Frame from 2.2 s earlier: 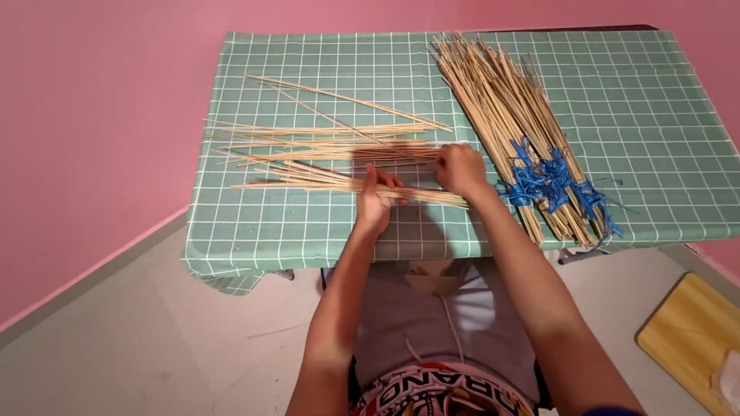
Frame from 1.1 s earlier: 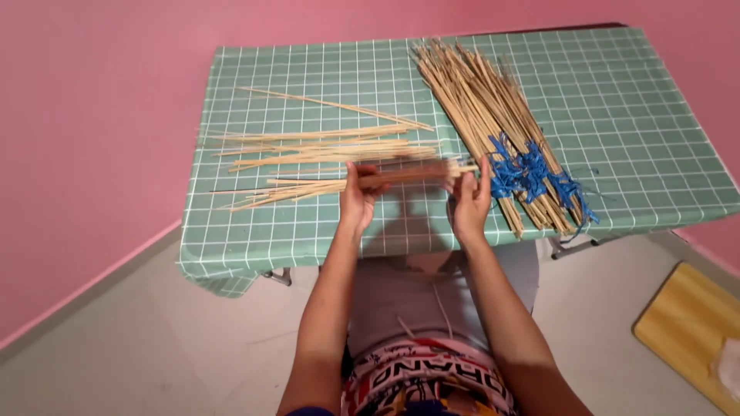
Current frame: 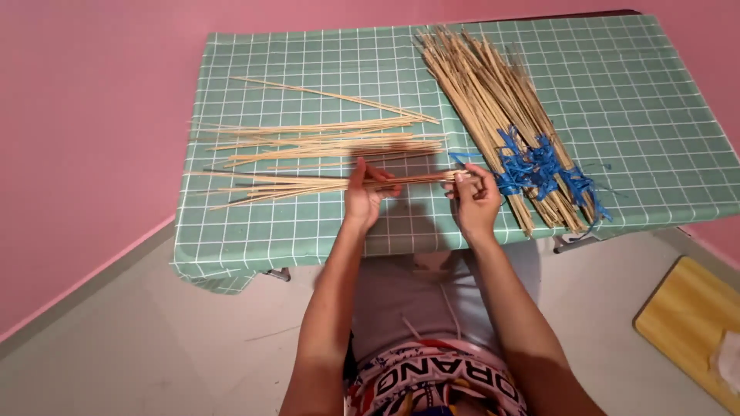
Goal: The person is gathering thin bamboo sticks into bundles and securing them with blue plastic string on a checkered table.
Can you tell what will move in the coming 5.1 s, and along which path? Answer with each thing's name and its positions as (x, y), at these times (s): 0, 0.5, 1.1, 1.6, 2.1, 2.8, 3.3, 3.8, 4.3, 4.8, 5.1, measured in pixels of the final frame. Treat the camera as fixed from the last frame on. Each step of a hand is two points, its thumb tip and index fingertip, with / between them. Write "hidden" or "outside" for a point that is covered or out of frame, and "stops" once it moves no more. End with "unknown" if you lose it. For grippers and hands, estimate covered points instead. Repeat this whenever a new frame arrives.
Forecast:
bundle of thin bamboo sticks: (345, 184) (343, 184) (339, 183) (329, 178) (331, 173) (338, 176) (336, 176) (332, 176) (324, 174) stops
left hand: (359, 159)/(384, 178) (355, 161)/(381, 180) (351, 160)/(376, 180) (359, 150)/(387, 168) (354, 158)/(364, 146) (353, 156)/(373, 161) (351, 156)/(371, 162) (349, 156)/(371, 165) (341, 151)/(366, 167) stops
right hand: (460, 177)/(471, 166) (472, 170)/(473, 161) (421, 153)/(422, 151) (452, 126)/(443, 122) (431, 171)/(426, 162) (448, 167)/(465, 147) (459, 165)/(455, 149) (449, 168)/(448, 151) (426, 168)/(428, 163) stops

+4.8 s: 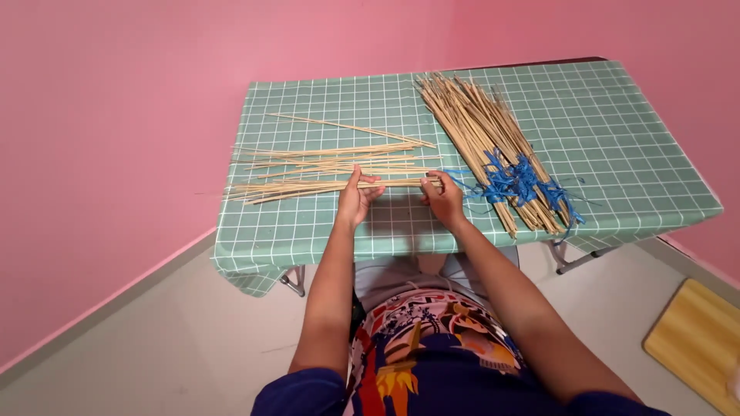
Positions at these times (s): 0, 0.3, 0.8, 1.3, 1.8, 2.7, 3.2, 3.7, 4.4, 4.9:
right hand: (422, 182)/(426, 175) (422, 182)/(424, 175) (431, 178)/(434, 169) (424, 177)/(423, 168) (441, 160)/(439, 159) (456, 162)/(458, 158) (463, 153)/(423, 150) (454, 173)/(427, 176) (422, 170)/(449, 173) (435, 180)/(434, 177)

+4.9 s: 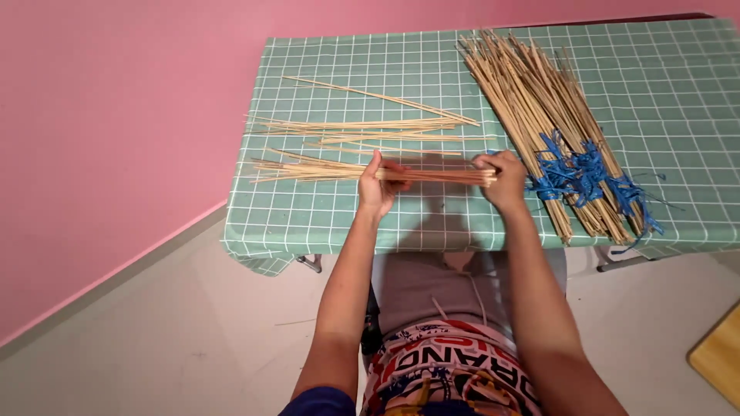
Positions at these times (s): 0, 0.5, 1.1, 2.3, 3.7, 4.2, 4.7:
left hand: (375, 149)/(400, 167) (372, 149)/(408, 154) (377, 150)/(403, 152) (383, 154)/(403, 167) (388, 154)/(407, 161) (391, 153)/(408, 162) (396, 154)/(405, 146)
right hand: (479, 164)/(479, 160) (500, 156)/(502, 150) (497, 157)/(520, 125) (456, 153)/(453, 150) (484, 138)/(478, 133) (471, 147)/(470, 147) (484, 144)/(480, 146)

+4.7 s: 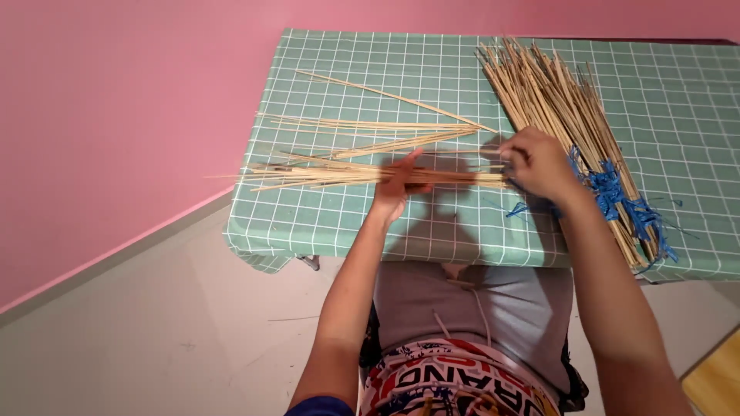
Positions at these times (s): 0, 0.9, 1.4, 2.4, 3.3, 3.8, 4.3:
loose thin bamboo sticks: (377, 126) (377, 126) (377, 126) (377, 126) (395, 113) (409, 126) (398, 132)
left hand: (412, 158)/(420, 151) (423, 164)/(428, 171) (417, 164)/(418, 171) (407, 161)/(414, 168) (416, 163)/(419, 170) (414, 160)/(421, 171) (417, 159)/(425, 158)
right hand: (504, 155)/(499, 156) (480, 148)/(474, 139) (479, 149)/(472, 152) (476, 141)/(473, 137) (488, 143)/(486, 142) (512, 142)/(507, 143) (492, 172)/(477, 167)

